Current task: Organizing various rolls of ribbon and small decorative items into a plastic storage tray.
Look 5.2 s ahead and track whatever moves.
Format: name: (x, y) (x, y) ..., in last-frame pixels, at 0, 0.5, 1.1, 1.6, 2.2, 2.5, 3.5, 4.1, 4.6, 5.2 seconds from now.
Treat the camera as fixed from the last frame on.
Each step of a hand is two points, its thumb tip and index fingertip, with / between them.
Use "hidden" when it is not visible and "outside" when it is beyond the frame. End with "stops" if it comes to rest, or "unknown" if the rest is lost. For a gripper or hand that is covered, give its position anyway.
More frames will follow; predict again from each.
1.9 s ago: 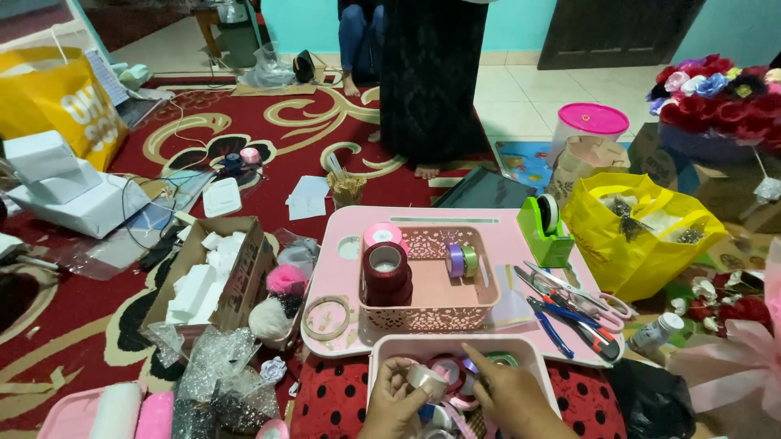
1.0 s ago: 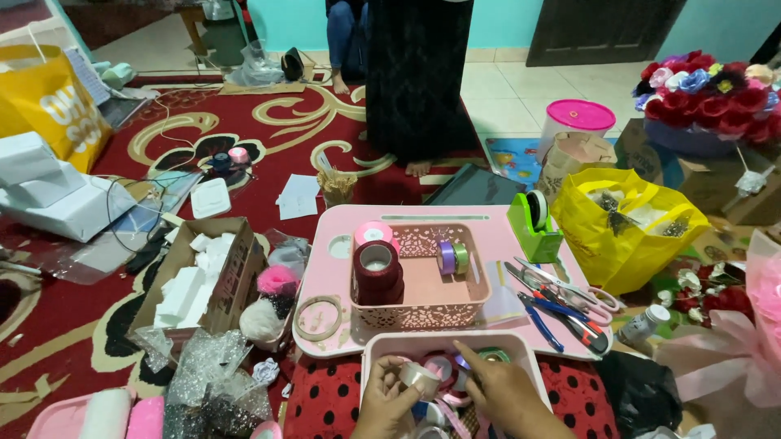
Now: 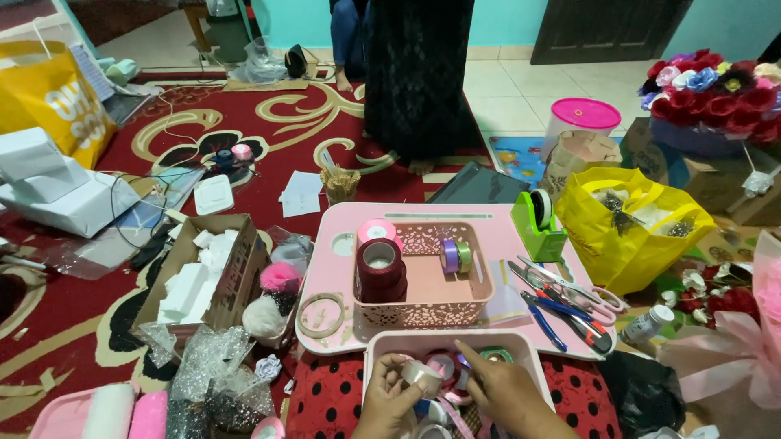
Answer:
right hand: (473, 381)/(457, 340) (472, 381)/(456, 340) (470, 381)/(454, 341) (579, 355)/(636, 314) (513, 367)/(504, 316) (499, 405)/(482, 322) outside/(436, 421) outside/(431, 416) stops

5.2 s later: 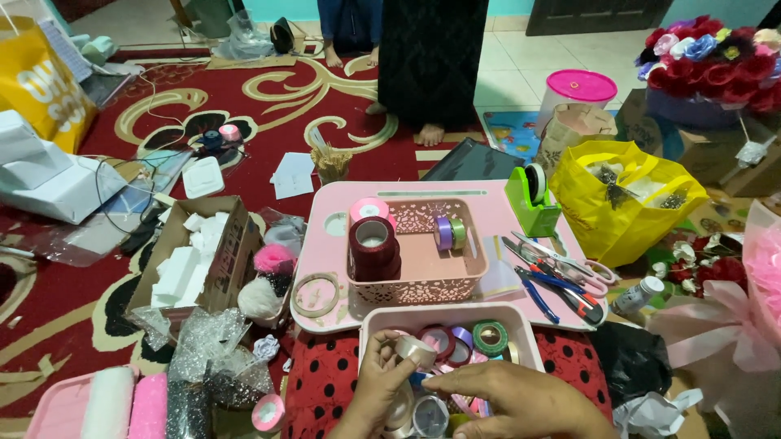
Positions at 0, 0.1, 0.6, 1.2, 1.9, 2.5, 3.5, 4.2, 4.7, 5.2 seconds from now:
right hand: (457, 434)/(424, 384) (456, 435)/(425, 384) (457, 437)/(424, 383) (455, 437)/(423, 383) (455, 438)/(423, 385) (454, 438)/(422, 384) (432, 367)/(412, 303) (435, 393)/(411, 338) stops

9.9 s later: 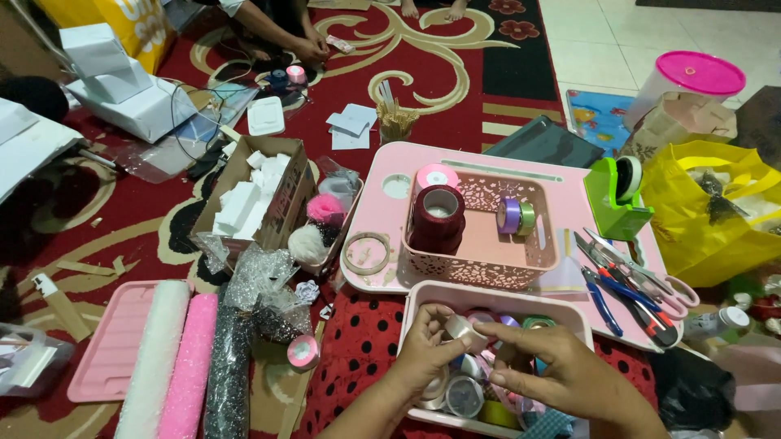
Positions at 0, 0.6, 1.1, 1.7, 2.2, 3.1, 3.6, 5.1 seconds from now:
cream satin ribbon roll: (466, 334) (466, 334) (466, 333) (466, 335) (467, 334) (466, 334) (466, 335) (456, 322)
left hand: (467, 340)/(450, 316) (469, 340)/(451, 315) (468, 339)/(450, 315) (468, 341)/(450, 315) (468, 341)/(450, 315) (467, 341)/(449, 315) (468, 340)/(450, 316) (450, 328)/(434, 303)
right hand: (494, 377)/(473, 322) (496, 377)/(475, 320) (495, 378)/(475, 321) (496, 378)/(476, 324) (496, 379)/(476, 325) (494, 378)/(474, 325) (495, 378)/(474, 325) (649, 259)/(647, 245)

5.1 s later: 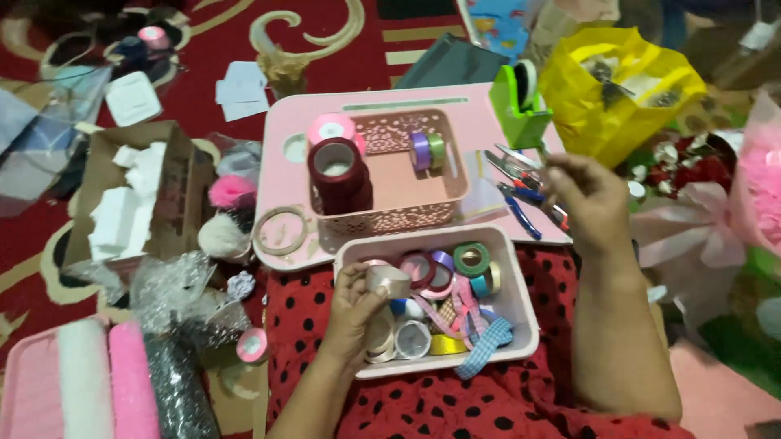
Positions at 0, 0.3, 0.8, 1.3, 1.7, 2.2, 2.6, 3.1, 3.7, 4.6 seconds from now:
left hand: (383, 291)/(364, 269) (389, 299)/(372, 275) (395, 300)/(377, 276) stops
right hand: (554, 173)/(551, 159) (566, 118)/(567, 120) (542, 117)/(543, 116) (544, 107)/(555, 109) (545, 108)/(553, 114) (545, 117)/(553, 122) (546, 120)/(561, 124) (545, 121)/(558, 130) (546, 124)/(545, 125) (551, 123)/(544, 123)

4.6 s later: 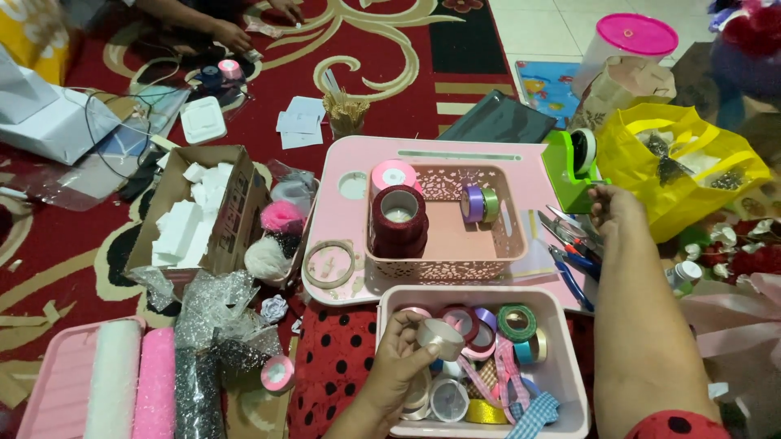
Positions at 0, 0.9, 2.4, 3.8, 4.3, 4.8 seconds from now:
right hand: (601, 187)/(594, 186) (598, 185)/(594, 186) (598, 187)/(596, 186) (598, 186)/(594, 187) (598, 195)/(597, 196) (590, 202)/(591, 199)

